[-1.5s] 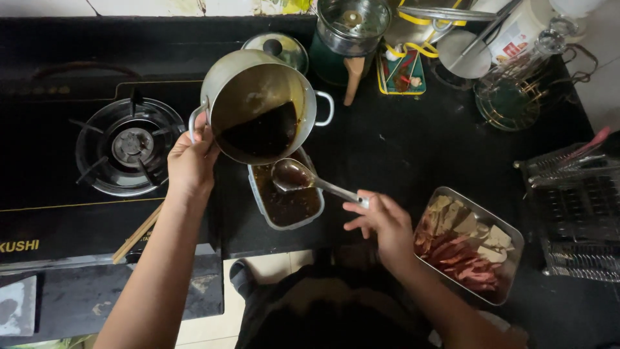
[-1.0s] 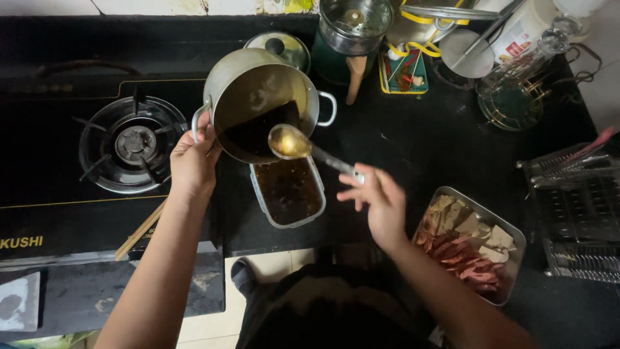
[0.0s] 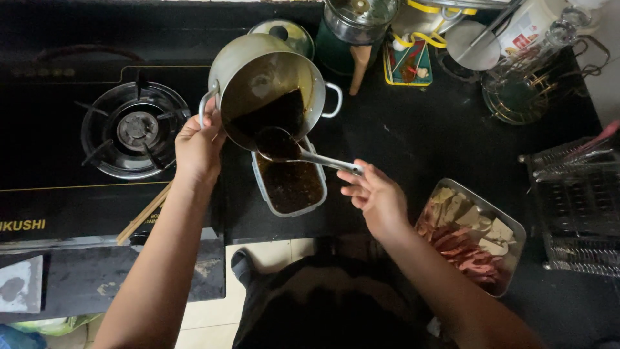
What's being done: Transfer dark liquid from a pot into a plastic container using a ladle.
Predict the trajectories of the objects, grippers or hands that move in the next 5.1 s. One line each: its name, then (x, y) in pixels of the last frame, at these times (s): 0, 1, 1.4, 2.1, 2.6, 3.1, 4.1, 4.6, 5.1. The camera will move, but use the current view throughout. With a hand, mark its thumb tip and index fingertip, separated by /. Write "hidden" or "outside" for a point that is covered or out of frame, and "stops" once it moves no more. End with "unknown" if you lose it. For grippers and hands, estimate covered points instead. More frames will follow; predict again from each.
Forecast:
metal ladle: (303, 154) (316, 122) (311, 129) (313, 165) (314, 156) (319, 116) (322, 162) (317, 145) (311, 122)
left hand: (218, 122)/(209, 123) (215, 119)/(206, 125) (217, 120)/(208, 126) (217, 118)/(212, 118) (217, 122)/(210, 126) (219, 120)/(213, 126) (220, 113)/(211, 123) (221, 118)/(213, 123) (222, 119)/(219, 115)
right hand: (371, 166)/(356, 161) (374, 143)/(360, 138) (355, 138)/(343, 133) (381, 167)/(365, 164) (368, 176)/(353, 170) (359, 128)/(347, 124) (386, 168)/(369, 169) (373, 166)/(357, 161) (351, 134)/(339, 127)

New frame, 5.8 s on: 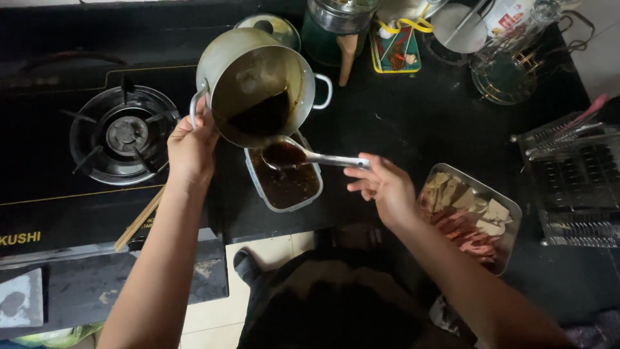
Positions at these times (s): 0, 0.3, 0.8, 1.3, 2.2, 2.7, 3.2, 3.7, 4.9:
metal ladle: (309, 157) (312, 158) (314, 114) (294, 135) (308, 165) (312, 119) (294, 133) (291, 150) (319, 140)
left hand: (210, 121)/(206, 116) (210, 128)/(207, 115) (214, 123)/(211, 115) (213, 127)/(207, 125) (213, 128)/(204, 128) (214, 133)/(209, 126) (211, 129)/(203, 135) (209, 130)/(201, 134) (215, 139)/(212, 120)
right hand: (378, 157)/(361, 154) (372, 172)/(355, 169) (352, 137)/(339, 130) (341, 138)/(329, 136) (356, 193)/(344, 184) (348, 141)/(336, 133) (333, 141)/(322, 136) (355, 163)/(340, 155) (363, 176)/(353, 164)

